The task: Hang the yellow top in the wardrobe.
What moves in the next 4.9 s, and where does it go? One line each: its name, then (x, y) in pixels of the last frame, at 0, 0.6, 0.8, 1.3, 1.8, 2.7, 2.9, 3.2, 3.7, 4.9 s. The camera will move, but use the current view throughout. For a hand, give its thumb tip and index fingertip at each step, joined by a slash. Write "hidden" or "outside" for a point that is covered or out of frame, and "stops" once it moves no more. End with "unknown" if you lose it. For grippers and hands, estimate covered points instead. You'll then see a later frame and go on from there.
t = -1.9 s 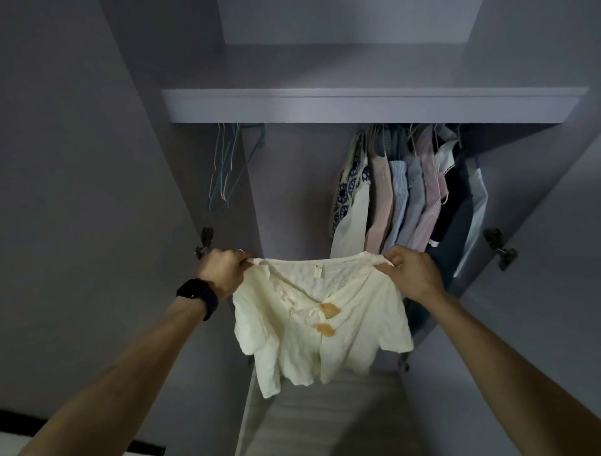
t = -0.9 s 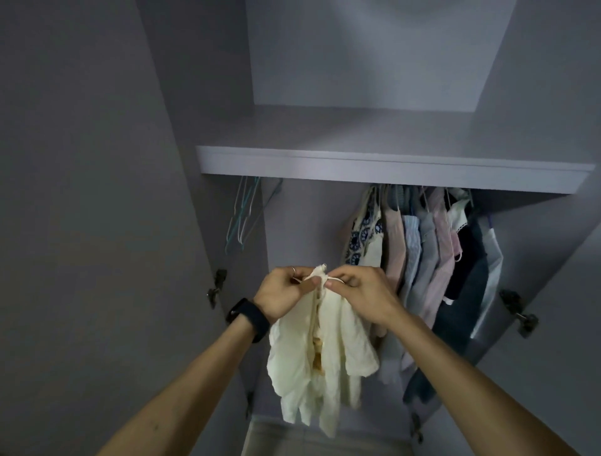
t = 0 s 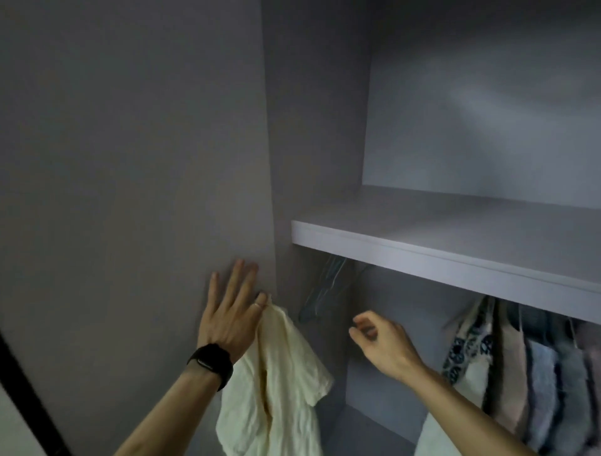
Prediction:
pale yellow top: (272, 386) (259, 390) (258, 391) (258, 395) (279, 421) outside outside outside outside outside
white wire hanger: (325, 282) (328, 277) (329, 282) (350, 285) (361, 353) outside outside outside outside (473, 336)
left hand: (248, 311)/(251, 303) (250, 294)/(251, 281) (253, 297)/(254, 283) (240, 304)/(245, 292) (290, 333)/(291, 329) outside outside outside (360, 377)/(356, 388) (397, 333)/(391, 347)
right hand: (349, 330)/(351, 323) (313, 292)/(331, 291) (317, 300)/(325, 297) (361, 284)/(365, 293) (396, 394)/(383, 420) (403, 443)/outside outside outside outside (508, 351)/(511, 393)

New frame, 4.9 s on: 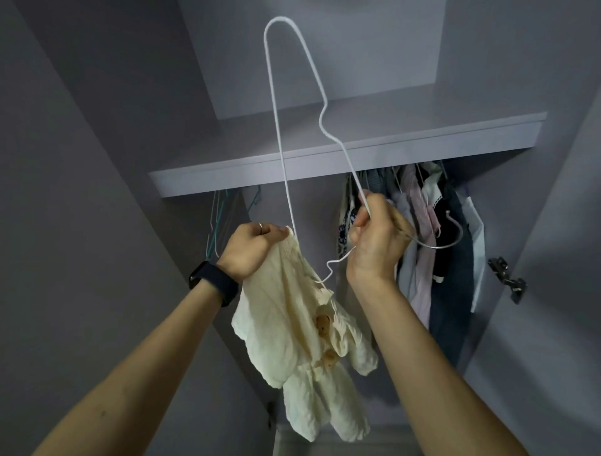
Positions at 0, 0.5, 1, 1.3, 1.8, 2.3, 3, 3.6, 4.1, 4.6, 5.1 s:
pale yellow top: (300, 338) (282, 312) (296, 303) (321, 319) (316, 341) (291, 362) (287, 346) (287, 359) (322, 348) (323, 287) (309, 274)
white wire hanger: (324, 188) (319, 250) (330, 246) (306, 253) (296, 261) (279, 285) (269, 283) (284, 293) (298, 259) (311, 218) (320, 211)
left hand: (288, 228)/(287, 242) (228, 197)/(234, 206) (192, 211)/(200, 216) (249, 235)/(251, 237) (299, 255)/(290, 254) (290, 257)/(290, 266) (267, 254)/(271, 266) (293, 274)/(295, 275) (269, 226)/(256, 185) (269, 171)/(253, 141) (270, 173)/(255, 145)
right hand: (357, 197)/(362, 221) (344, 238)/(344, 253) (336, 216)/(353, 229) (302, 226)/(319, 236) (286, 232)/(295, 246) (338, 267)/(346, 284) (388, 276)/(381, 275) (334, 307)/(337, 304) (331, 285)/(336, 288) (322, 244)/(328, 249) (324, 222)/(325, 228)

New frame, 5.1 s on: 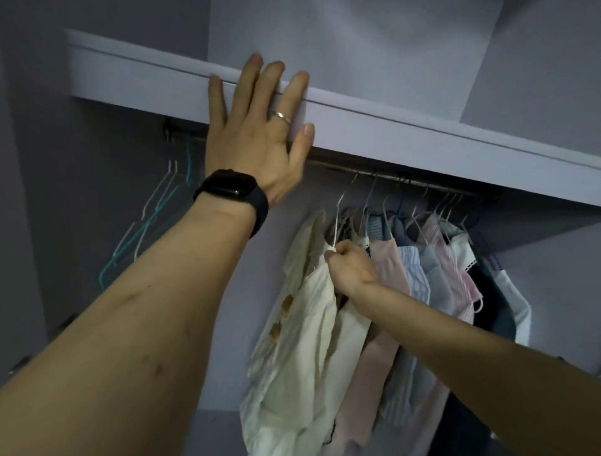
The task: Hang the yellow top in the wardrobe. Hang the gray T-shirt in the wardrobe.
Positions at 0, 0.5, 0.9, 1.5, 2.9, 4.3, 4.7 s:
pale yellow top: (293, 329) (311, 308) (326, 314) (388, 267) stops
white wire hanger: (336, 230) (348, 220) (346, 224) (395, 200) stops
left hand: (305, 124)/(296, 71) (306, 120)/(299, 65) (305, 128)/(295, 71) (317, 134)/(298, 67) unknown
right hand: (331, 250)/(336, 258) (347, 252)/(352, 247) (335, 251)/(343, 250) (475, 182)/(462, 157) unknown

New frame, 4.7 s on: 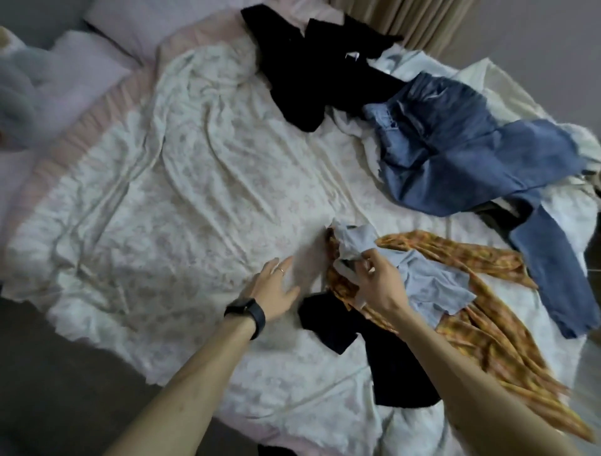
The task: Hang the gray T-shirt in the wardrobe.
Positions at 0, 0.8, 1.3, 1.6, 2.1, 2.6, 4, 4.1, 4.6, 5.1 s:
right hand: (361, 263)/(363, 268) outside outside unknown

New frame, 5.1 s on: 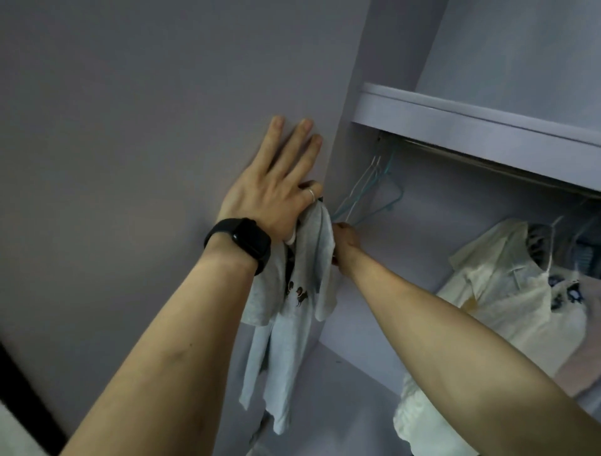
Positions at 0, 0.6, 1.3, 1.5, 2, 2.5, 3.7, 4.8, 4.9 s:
gray T-shirt with dog print: (291, 301) (285, 303) (339, 341) (399, 417) outside outside (450, 435) (528, 407) (511, 388)
turquoise plastic hanger: (371, 197) (408, 195) (590, 287) outside (537, 350) outside outside outside outside
left hand: (305, 195)/(311, 177) (299, 200)/(309, 181) (364, 250)/(357, 247) (418, 322)/(409, 312) (410, 400)/(397, 386) (407, 455)/(410, 454) (433, 292)/(410, 311) (562, 241)/(551, 258) (557, 237)/(544, 255)
right hand: (321, 227)/(319, 235) (412, 195)/(398, 219) (592, 309)/outside outside outside (570, 408)/(574, 439) (572, 431)/outside outside outside

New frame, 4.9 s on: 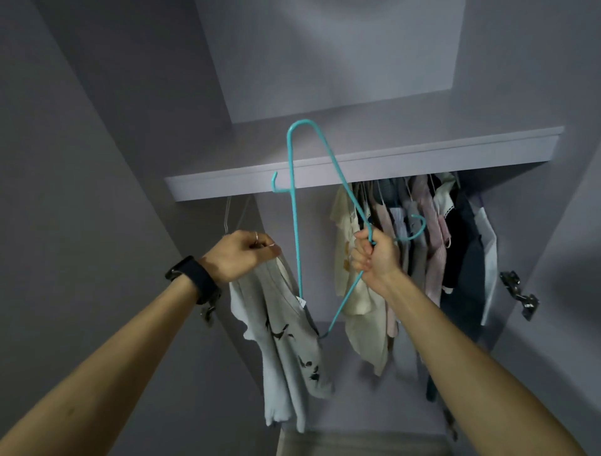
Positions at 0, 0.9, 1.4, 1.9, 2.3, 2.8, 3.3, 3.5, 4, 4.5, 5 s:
gray T-shirt with dog print: (282, 334) (291, 313) (325, 322) (288, 345) (296, 380) (323, 368) (311, 311) (309, 290) (317, 258) (335, 258) (315, 240)
turquoise plastic hanger: (329, 230) (330, 273) (296, 254) (289, 294) (288, 324) (311, 312) (311, 256) (316, 235) (320, 200) (337, 205) (321, 210)
left hand: (280, 246)/(280, 257) (225, 230)/(227, 239) (284, 252)/(285, 246) (291, 273)/(291, 279) (291, 304)/(291, 303) (231, 321)/(234, 290) (204, 306)/(199, 278) (206, 305)/(200, 276) (207, 308)/(202, 280) (206, 306)/(203, 279) (217, 312)/(209, 281)
right hand: (356, 238)/(370, 246) (333, 262)/(343, 278) (281, 223)/(303, 249) (352, 299)/(347, 296) (350, 337)/(351, 338) (341, 344)/(346, 351) (323, 289)/(328, 286) (319, 262)/(327, 259) (315, 223)/(326, 220) (339, 225)/(353, 222) (308, 270)/(310, 250)

